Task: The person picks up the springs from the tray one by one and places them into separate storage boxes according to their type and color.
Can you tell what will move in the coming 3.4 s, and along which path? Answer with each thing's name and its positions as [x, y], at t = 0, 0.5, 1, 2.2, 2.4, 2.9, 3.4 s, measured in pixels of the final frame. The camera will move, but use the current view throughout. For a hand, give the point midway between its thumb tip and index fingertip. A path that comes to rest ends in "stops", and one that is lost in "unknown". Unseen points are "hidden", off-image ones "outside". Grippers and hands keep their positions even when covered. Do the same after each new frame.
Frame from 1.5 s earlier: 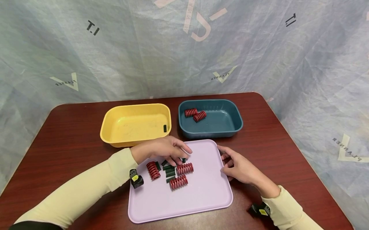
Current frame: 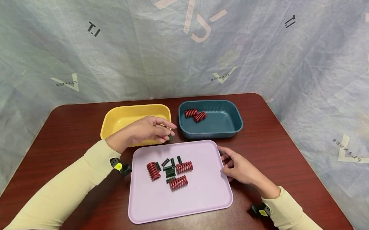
small green spring: [171, 137] [158, 127] [151, 121] [147, 117] [148, 118] [150, 120] [156, 123]
left hand: [172, 130] [160, 121] [151, 116] [149, 112] [150, 114] [150, 116] unknown

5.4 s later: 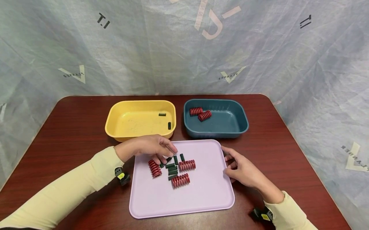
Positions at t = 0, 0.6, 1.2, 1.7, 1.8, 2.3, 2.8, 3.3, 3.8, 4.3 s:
small green spring: [168, 159] [169, 157] [172, 150] [174, 151] [174, 150] [175, 145] [173, 136] [159, 120] [152, 115] [149, 111]
left hand: [174, 155] [175, 152] [176, 153] [176, 154] [177, 153] [180, 148] [175, 135] [161, 116] [154, 111] [151, 108]

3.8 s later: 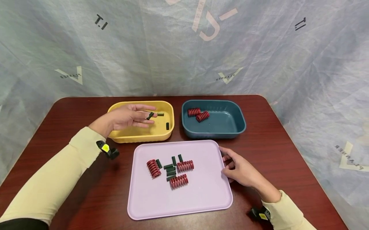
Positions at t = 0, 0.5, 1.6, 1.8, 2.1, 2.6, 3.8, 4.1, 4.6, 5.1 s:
small green spring: [150, 116] [148, 112] [166, 123] stops
left hand: [152, 112] [149, 109] [150, 112] [151, 112] [151, 111] [153, 124] [173, 150] [178, 153] [179, 156] [179, 159]

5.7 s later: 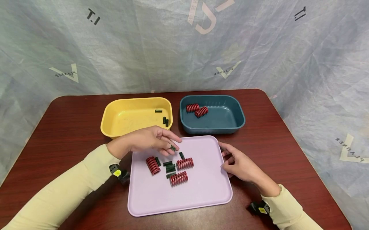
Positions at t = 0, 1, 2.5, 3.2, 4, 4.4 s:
small green spring: [172, 148] [155, 119] [147, 109] [150, 114] [148, 112] hidden
left hand: [176, 144] [155, 116] [148, 106] stops

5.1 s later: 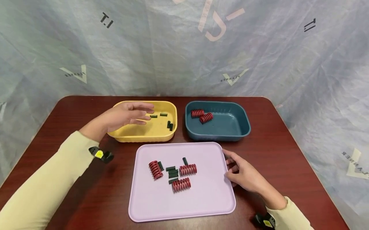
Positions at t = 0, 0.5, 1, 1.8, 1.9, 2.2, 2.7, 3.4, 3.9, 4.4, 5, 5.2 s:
large red spring: [188, 169] [188, 169] [188, 169] [188, 169] [188, 169] [188, 169] [188, 169] [188, 169] [188, 170] [190, 172] [198, 161] [200, 156]
left hand: [150, 111] [145, 133] [138, 152] [140, 159] stops
right hand: [224, 163] [224, 163] [224, 162] [224, 160] [225, 158] [224, 153] [209, 160] [198, 165] [195, 167] [195, 169] [202, 160] [205, 155]

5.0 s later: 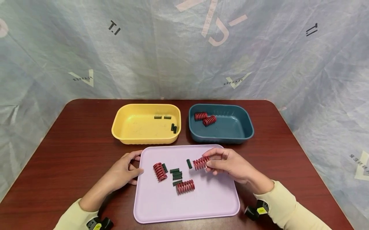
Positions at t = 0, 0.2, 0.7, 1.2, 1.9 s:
large red spring: [201, 163] [204, 158] [211, 137] [216, 117] hidden
right hand: [206, 162] [209, 156] [216, 133] [221, 113] unknown

